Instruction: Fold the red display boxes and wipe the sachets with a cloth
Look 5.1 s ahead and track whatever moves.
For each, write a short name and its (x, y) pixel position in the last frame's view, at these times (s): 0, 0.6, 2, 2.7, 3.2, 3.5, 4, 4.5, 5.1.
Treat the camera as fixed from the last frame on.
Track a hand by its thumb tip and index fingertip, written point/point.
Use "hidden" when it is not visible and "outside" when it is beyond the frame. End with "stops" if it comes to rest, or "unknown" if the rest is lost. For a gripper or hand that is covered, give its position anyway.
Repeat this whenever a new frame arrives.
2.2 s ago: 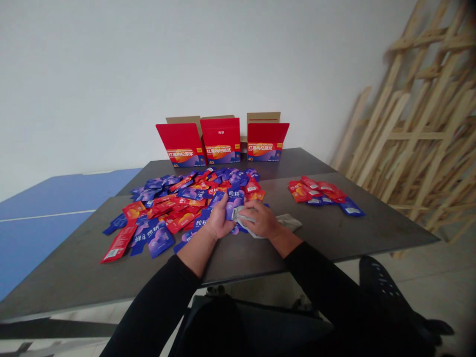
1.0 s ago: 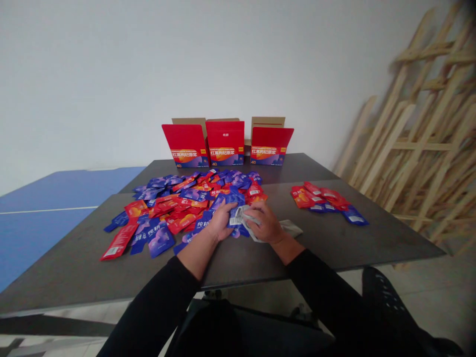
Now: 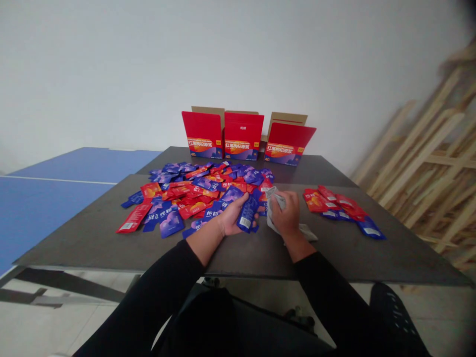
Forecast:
grey wiping cloth: (277, 211) (267, 217) (271, 223) (269, 227) stops
blue sachet: (248, 212) hidden (247, 207) (281, 180) (297, 188) (306, 192) (319, 199) stops
blue sachet: hidden hidden hidden hidden hidden hidden hidden (272, 191) (255, 215)
right hand: (273, 198)/(274, 194) (256, 210)/(254, 204) (264, 203)/(265, 197) (292, 189)/(290, 198) unknown

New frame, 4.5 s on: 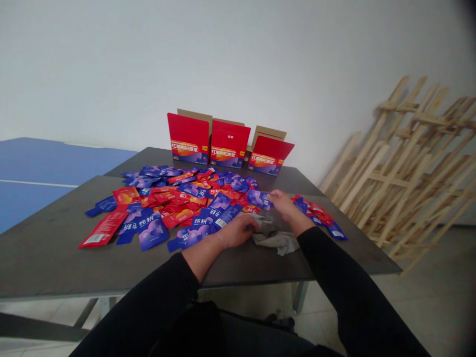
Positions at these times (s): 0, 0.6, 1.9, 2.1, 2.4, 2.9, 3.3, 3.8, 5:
grey wiping cloth: (273, 235) (273, 235) (271, 224) (271, 223) (278, 217) (261, 229) (267, 217) (271, 216) (275, 215)
blue sachet: (259, 199) (255, 222) (256, 222) (256, 222) (260, 217) (250, 211) (250, 221) (245, 205) (253, 217)
left hand: (252, 233)/(260, 234) (247, 209)/(258, 220) (247, 206)/(256, 216) (248, 209)/(254, 218) (245, 206)/(255, 215) (242, 206)/(245, 219) (248, 212)/(249, 221) (240, 204)/(239, 202) (243, 204)/(254, 213)
right hand: (265, 195)/(268, 199) (252, 207)/(252, 205) (247, 216)/(244, 211) (253, 210)/(251, 206) (268, 204)/(268, 200) (233, 233)/(229, 228) (257, 208)/(256, 202) (265, 205)/(266, 201) (267, 204)/(267, 201)

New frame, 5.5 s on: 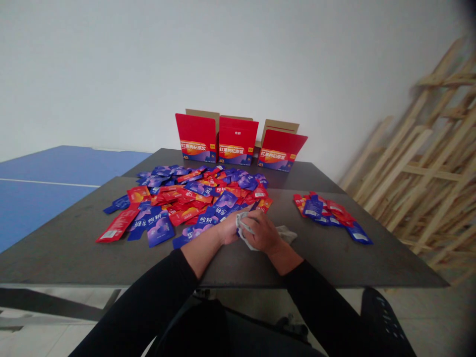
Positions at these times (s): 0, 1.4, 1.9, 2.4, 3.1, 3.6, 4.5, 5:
grey wiping cloth: (254, 231) (267, 242) (267, 242) (267, 242) (267, 242) (267, 242) (254, 235) (267, 217)
blue sachet: (249, 211) (241, 218) (275, 190) (303, 206) (334, 224) stops
red sachet: (264, 204) (264, 204) (264, 204) (264, 204) (264, 204) (255, 205) (228, 207) (229, 202)
left hand: (253, 208)/(252, 219) (246, 198)/(251, 193) (252, 202)/(249, 194) (255, 204)/(255, 195) (255, 209)/(253, 205) (258, 212)/(258, 207) (228, 192)/(249, 197) (223, 189)/(243, 192)
right hand: (243, 228)/(239, 223) (244, 223)/(245, 203) (285, 199)/(280, 188) unknown

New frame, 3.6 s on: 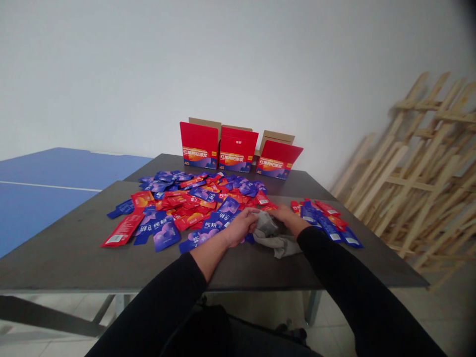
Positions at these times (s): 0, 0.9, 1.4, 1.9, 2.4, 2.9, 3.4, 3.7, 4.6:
grey wiping cloth: (273, 235) (265, 234) (271, 221) (257, 235) (266, 226) (266, 224) (254, 240) (258, 236) (250, 235)
red sachet: (259, 208) (244, 210) (242, 207) (249, 217) (257, 229) (247, 209) (248, 208) (252, 220) (250, 211)
left hand: (260, 216)/(260, 213) (232, 197)/(251, 202) (227, 195)/(246, 198) unknown

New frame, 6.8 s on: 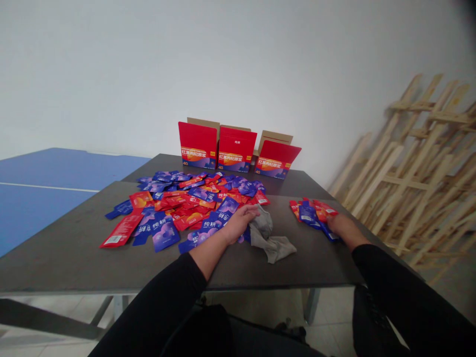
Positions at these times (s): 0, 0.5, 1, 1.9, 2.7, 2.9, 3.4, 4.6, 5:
grey wiping cloth: (269, 238) (269, 238) (269, 238) (260, 235) (251, 231) (257, 229) (266, 224) (255, 234) (265, 227)
red sachet: (261, 198) (261, 198) (254, 200) (236, 206) (244, 226) (246, 232) (250, 236) (251, 210) (250, 231)
left hand: (257, 214)/(259, 210) (259, 217)/(260, 212) (258, 216)/(261, 211) (224, 193)/(241, 191) (244, 203)/(256, 211) (250, 207)/(260, 218) (262, 233)/(265, 224) (245, 202)/(258, 213) (254, 211)/(264, 220)

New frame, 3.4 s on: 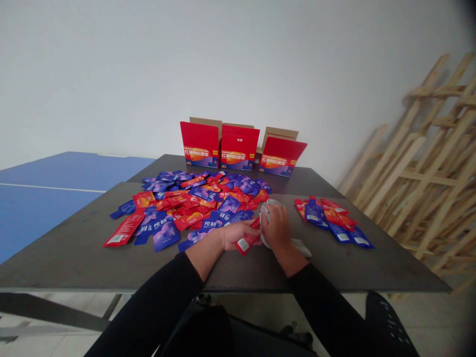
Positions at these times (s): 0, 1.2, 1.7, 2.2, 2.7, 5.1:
grey wiping cloth: (269, 224) (256, 234) (267, 227) (277, 221) (252, 233) (272, 235)
red sachet: (248, 237) (250, 210) (249, 231) (250, 221) hidden (315, 201)
left hand: (263, 233)/(267, 224) (246, 201)/(260, 212) (255, 210)/(265, 220) (250, 208)/(261, 217) (251, 207)/(257, 219) (259, 216)/(261, 209)
right hand: (264, 212)/(262, 207) (241, 238)/(236, 235) (256, 217)/(255, 213) (276, 206)/(275, 203) (240, 239)/(235, 233) (308, 204)/(308, 206)

